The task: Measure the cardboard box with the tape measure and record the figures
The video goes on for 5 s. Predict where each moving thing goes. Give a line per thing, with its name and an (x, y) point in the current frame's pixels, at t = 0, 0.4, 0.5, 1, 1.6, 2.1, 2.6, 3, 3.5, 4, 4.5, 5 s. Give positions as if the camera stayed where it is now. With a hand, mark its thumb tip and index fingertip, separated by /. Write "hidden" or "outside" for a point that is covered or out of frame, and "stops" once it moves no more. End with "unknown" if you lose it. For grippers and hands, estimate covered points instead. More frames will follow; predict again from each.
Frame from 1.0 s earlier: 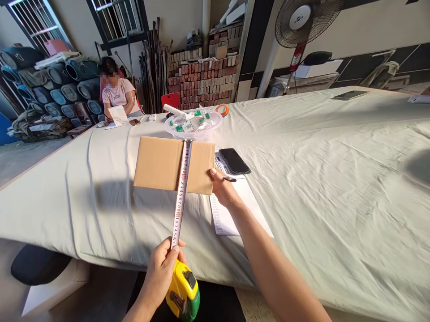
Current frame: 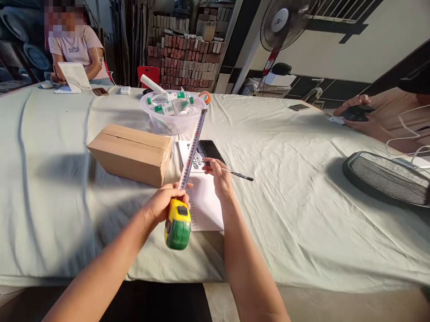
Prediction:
yellow and green tape measure: (178, 224) (176, 207) (176, 209) (174, 207) (174, 208) (168, 204) stops
black pen: (232, 173) (220, 163) (219, 164) (219, 172) stops
left hand: (186, 193)/(190, 187) (187, 185)/(187, 182) (187, 185)/(188, 182) (187, 184)/(190, 177) (187, 185)/(191, 179) stops
right hand: (211, 158)/(203, 161) (198, 170)/(198, 168) (199, 171)/(199, 170) (200, 172)/(199, 175) stops

